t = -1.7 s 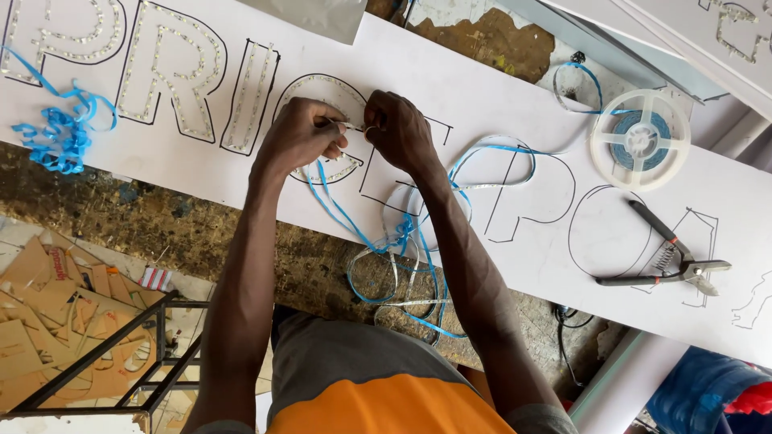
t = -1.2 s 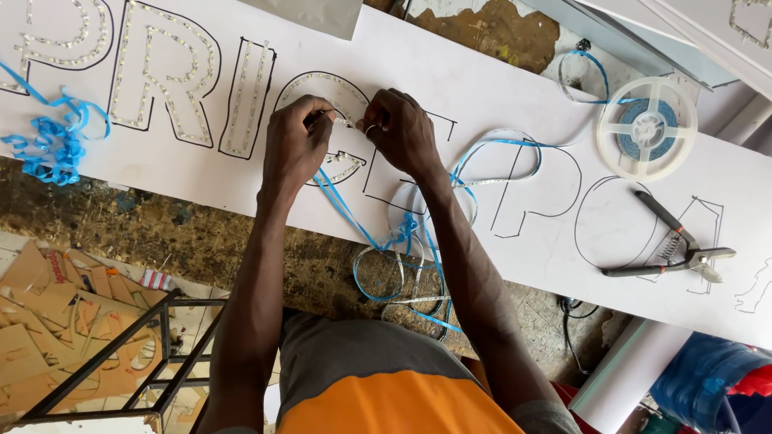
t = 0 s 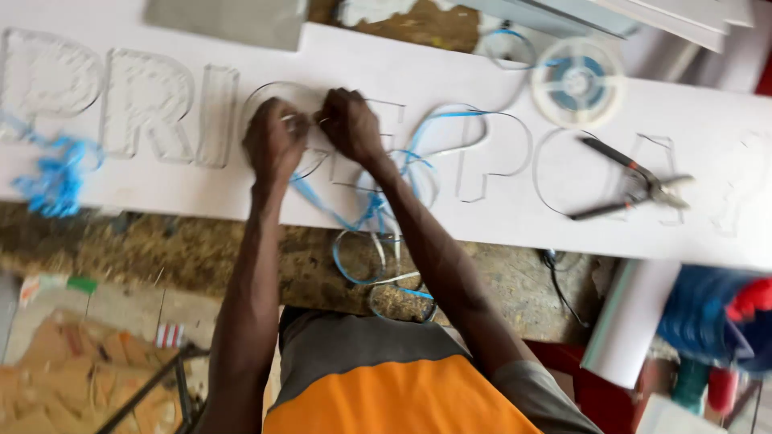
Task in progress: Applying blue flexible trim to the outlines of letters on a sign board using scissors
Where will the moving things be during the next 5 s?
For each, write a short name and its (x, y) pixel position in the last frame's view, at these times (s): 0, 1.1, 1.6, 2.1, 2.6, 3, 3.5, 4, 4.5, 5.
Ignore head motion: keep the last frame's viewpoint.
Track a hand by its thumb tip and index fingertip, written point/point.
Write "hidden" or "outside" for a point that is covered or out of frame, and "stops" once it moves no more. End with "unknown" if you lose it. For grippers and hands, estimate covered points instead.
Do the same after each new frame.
metal snips with black and orange handles: (645, 187) (592, 156) (354, 131) (351, 144) (330, 168) (327, 167) (326, 163) (325, 160) (341, 161) (377, 158)
white LED strip with blue backing: (384, 217) (423, 214) (423, 214) (421, 198) (419, 191) (419, 193) (421, 192) (421, 190) (425, 192) (432, 187)
left hand: (305, 115)/(294, 105) (548, 156)/(542, 150) (305, 164)/(310, 143) (290, 104)/(289, 109) (314, 99)/(306, 121) (302, 112)/(306, 120) (304, 108)/(313, 109) (304, 106)/(312, 107) (311, 89)/(306, 100) (319, 111)/(301, 101)
right hand: (324, 116)/(330, 109) (578, 195)/(584, 181) (336, 191)/(325, 135) (343, 198)/(331, 156) (327, 201)/(320, 190) (322, 188)/(319, 193) (318, 183)/(319, 188) (317, 182)/(318, 186) (343, 186)/(335, 178) (378, 190)/(369, 175)

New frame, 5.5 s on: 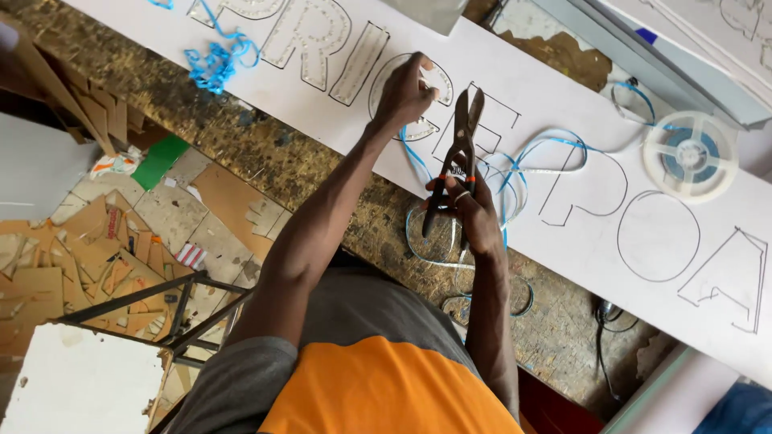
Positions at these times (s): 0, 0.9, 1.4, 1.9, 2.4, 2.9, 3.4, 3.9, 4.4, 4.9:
metal snips with black and orange handles: (462, 151) (562, 211) (606, 293) (614, 287) stops
white LED strip with blue backing: (507, 193) (471, 222) (474, 213) (503, 218) (520, 208) (507, 252) (490, 250) (512, 245) (525, 220) (518, 242)
curled blue backing tape: hidden (457, 195) (451, 192) (580, 221) (695, 247) (736, 327) stops
left hand: (435, 93)/(430, 72) (414, 181)/(420, 175) (420, 190)/(417, 188) (448, 162)/(445, 155) (280, 94)/(277, 98) (520, 192)/(524, 175) (474, 183)/(470, 176) (476, 141)/(472, 139) (360, 83)/(351, 79) (477, 170)/(473, 163)
right hand: (449, 180)/(447, 168) (526, 229)/(548, 215) (579, 277)/(623, 300) (440, 177)/(429, 160) (716, 272)/(716, 243) (518, 197)/(518, 172) (489, 216)/(477, 205) (519, 194)/(513, 188) (611, 202)/(611, 205) (564, 201)/(567, 183)

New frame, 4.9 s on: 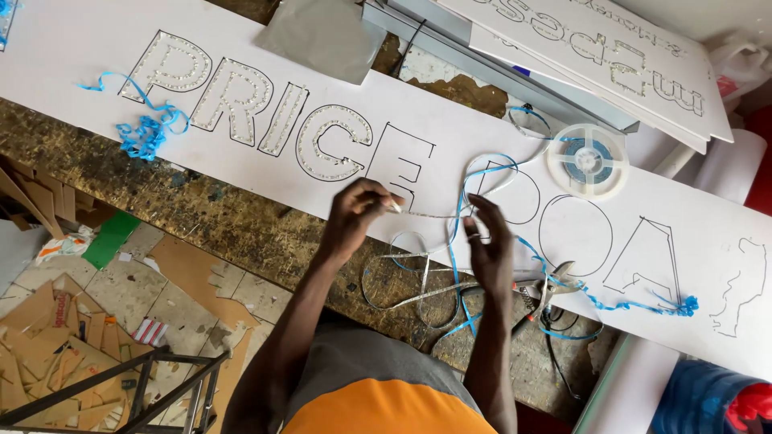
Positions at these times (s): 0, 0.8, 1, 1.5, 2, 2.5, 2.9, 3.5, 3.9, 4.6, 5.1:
white LED strip with blue backing: (440, 259) (439, 258) (454, 257) (452, 271) (466, 259) (444, 255) (468, 258) (469, 249) (466, 244) stops
left hand: (390, 199)/(387, 194) (388, 204)/(385, 183) (422, 210)/(412, 185) (402, 197)/(406, 196) (399, 221)/(401, 220) (253, 178)/(253, 181) (398, 232)/(401, 228) (377, 225)/(380, 220) (354, 198)/(356, 187) (351, 202)/(361, 188) (370, 209)/(369, 191)
right hand: (469, 215)/(470, 200) (461, 227)/(456, 226) (538, 237)/(538, 232) (611, 260)/(621, 257) (403, 233)/(402, 216) (480, 236)/(488, 228) (402, 230)/(397, 216) (402, 239)/(399, 243) (391, 201)/(394, 210) (382, 196)/(387, 201) (388, 198)/(388, 198)

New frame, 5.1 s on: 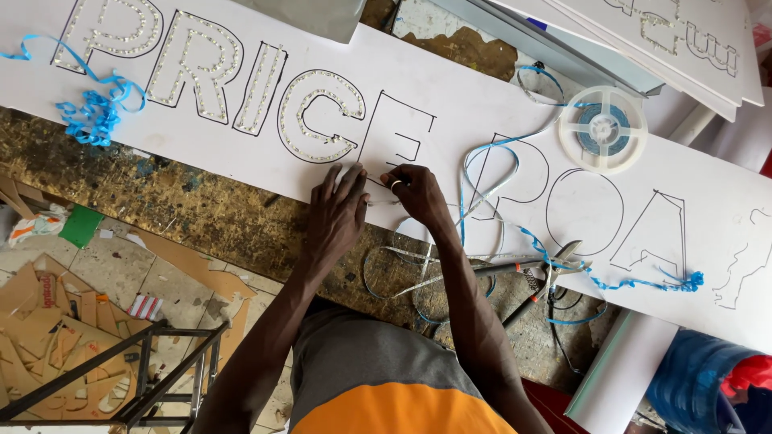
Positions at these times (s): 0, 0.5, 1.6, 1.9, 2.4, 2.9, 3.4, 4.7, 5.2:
white LED strip with blue backing: (467, 229) (434, 248) (485, 224) (488, 227) (486, 231) (490, 236) (492, 237) (451, 254) (456, 251)
left hand: (366, 193)/(364, 172) (363, 196)/(363, 173) (365, 195)/(366, 173) (378, 202)/(373, 170) (396, 213)/(393, 179) (408, 225)/(402, 189) (398, 202)/(403, 186) (395, 200)/(407, 187) (399, 203)/(404, 193)
right hand: (385, 178)/(384, 176) (402, 194)/(395, 189) (430, 205)/(414, 192) (426, 209)/(414, 198) (427, 204)/(412, 192) (431, 206)/(423, 194) (435, 202)/(424, 194) (415, 176)/(410, 170) (439, 211)/(435, 185)

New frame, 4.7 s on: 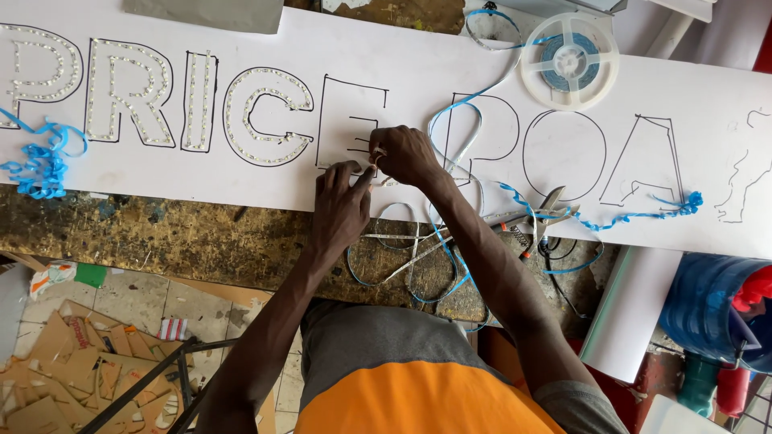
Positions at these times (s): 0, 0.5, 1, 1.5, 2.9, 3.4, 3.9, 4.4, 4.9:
white LED strip with blue backing: (434, 229) (438, 225) (439, 232) (441, 228) (467, 190) (468, 184) (459, 181) (456, 177) (456, 174)
left hand: (366, 187)/(374, 171) (370, 188)/(373, 177) (374, 192)/(375, 181) (390, 150)/(388, 143) (354, 138)/(348, 113) (355, 153)/(354, 130) (350, 149)/(351, 127) (340, 146)/(339, 123) (339, 146)/(342, 126)
right hand: (381, 157)/(376, 151) (411, 189)/(404, 162) (416, 141)/(395, 102) (400, 108)/(391, 106) (382, 160)/(371, 146) (379, 156)/(371, 157) (378, 157)/(374, 160) (381, 175)/(357, 152) (372, 163)/(351, 145)

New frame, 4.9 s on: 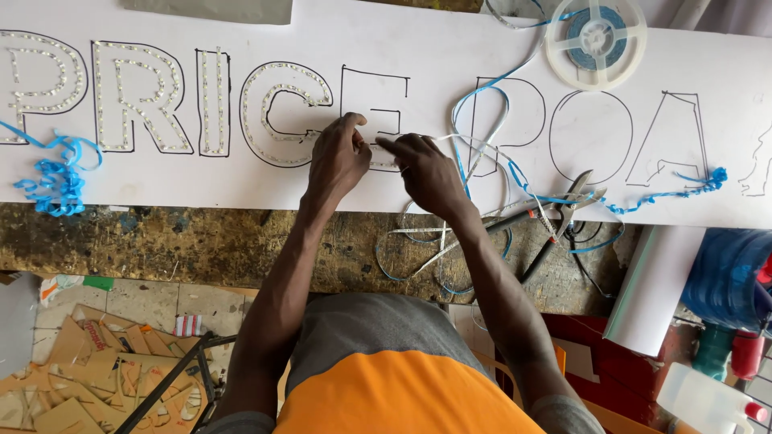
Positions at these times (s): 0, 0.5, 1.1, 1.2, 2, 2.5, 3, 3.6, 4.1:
white LED strip with blue backing: (485, 169) (480, 161) (480, 163) (479, 161) (481, 166) (484, 166) (477, 155) (488, 162) (485, 157)
left hand: (361, 145)/(363, 124) (361, 147)/(351, 119) (368, 154)/(373, 149) (370, 160)/(373, 146) (371, 129)/(363, 119) (369, 124)/(370, 120) (372, 128)/(372, 123) (364, 129)/(369, 132) (348, 140)/(362, 140)
right hand: (398, 162)/(376, 145) (366, 117)/(367, 106) (368, 112)/(372, 105) (370, 112)/(372, 105) (379, 121)/(371, 107) (394, 107)/(395, 103) (384, 124)/(375, 123) (394, 135)/(381, 133) (394, 135)/(379, 133)

